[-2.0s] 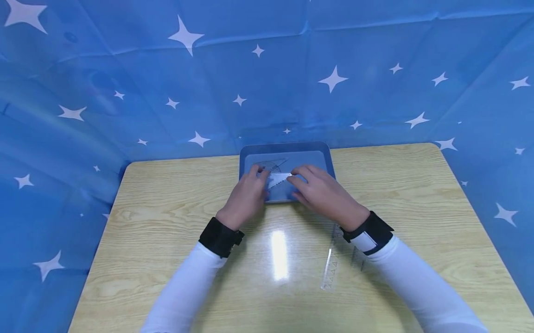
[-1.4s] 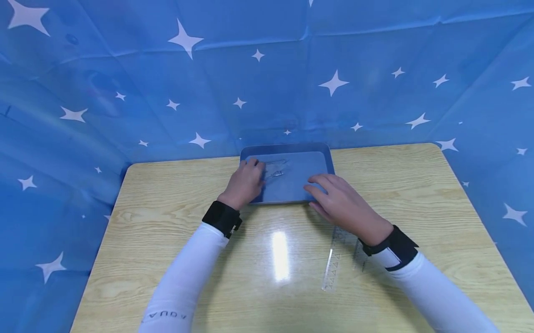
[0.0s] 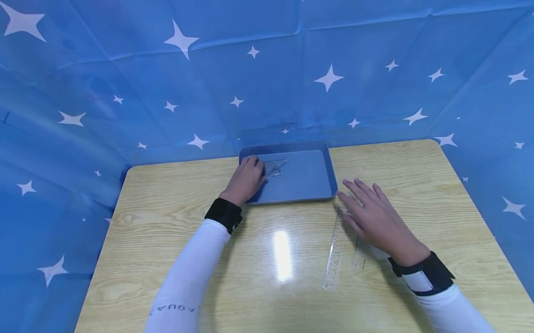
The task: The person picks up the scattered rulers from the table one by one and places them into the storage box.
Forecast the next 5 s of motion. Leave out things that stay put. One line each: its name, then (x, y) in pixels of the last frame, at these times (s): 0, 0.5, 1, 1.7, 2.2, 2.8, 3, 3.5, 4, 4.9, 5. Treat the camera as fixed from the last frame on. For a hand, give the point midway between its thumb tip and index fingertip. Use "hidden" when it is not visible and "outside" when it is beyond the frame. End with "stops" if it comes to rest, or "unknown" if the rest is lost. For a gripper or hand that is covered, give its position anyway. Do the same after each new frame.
clear ruler with shape stencils: (336, 248) (336, 248) (336, 248) (336, 248) (333, 240) (324, 238) (318, 236) (314, 229) (313, 230) (312, 227) (310, 227)
left hand: (265, 172) (271, 182) (288, 199) (310, 236) (330, 270) (318, 267) (314, 262) (304, 243) (299, 235) (292, 227) (291, 223)
right hand: (340, 204) (347, 207) (342, 213) (342, 219) (341, 217) (340, 216) (339, 216) (337, 215) (338, 213) (335, 216) (334, 218)

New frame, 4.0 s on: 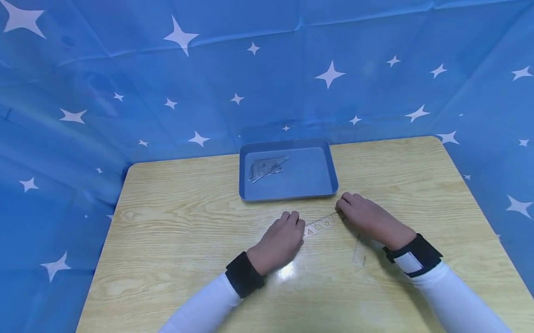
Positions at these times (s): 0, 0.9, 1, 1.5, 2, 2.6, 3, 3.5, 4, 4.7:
clear ruler with shape stencils: (314, 228) (312, 225) (311, 225) (305, 214) (295, 195) (288, 186) stops
left hand: (299, 233) (293, 225) (292, 221) (288, 212) (276, 195) (272, 187) (272, 188) (272, 188) (271, 189) (279, 182)
right hand: (339, 210) (336, 213) (335, 215) (327, 208) (314, 192) (309, 183) (308, 182) (307, 183) (307, 184) (319, 177)

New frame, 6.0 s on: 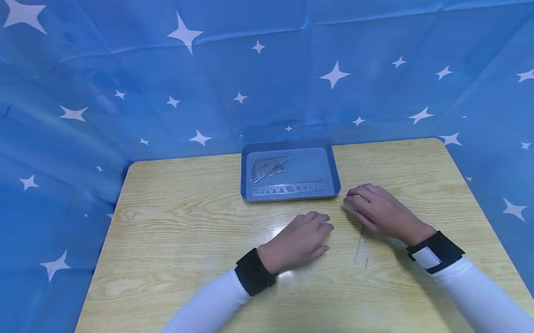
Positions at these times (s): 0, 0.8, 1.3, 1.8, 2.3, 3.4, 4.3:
plain clear straight ruler: (365, 240) (366, 238) (364, 236) (360, 235) (356, 230) (355, 226) (352, 227)
left hand: (328, 236) (358, 270) (352, 263) (344, 255) (342, 244) (335, 235) (331, 234)
right hand: (347, 206) (368, 217) stops

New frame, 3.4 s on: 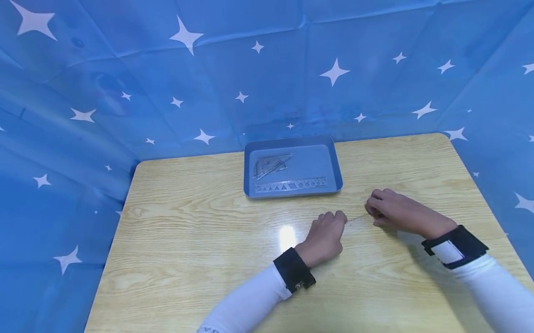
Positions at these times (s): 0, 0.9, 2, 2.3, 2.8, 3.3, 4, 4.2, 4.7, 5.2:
plain clear straight ruler: (356, 222) (353, 223) (355, 219) (354, 219) (353, 219) (349, 216) (328, 191) (319, 182) (311, 163) (303, 161)
left hand: (337, 231) (333, 231) (333, 225) (332, 225) (331, 226) (328, 217) (308, 194) (305, 186) (294, 168) (291, 165)
right hand: (370, 219) (368, 216) (372, 211) (370, 209) (371, 210) (366, 209) (344, 187) (336, 178) (323, 159) (313, 150)

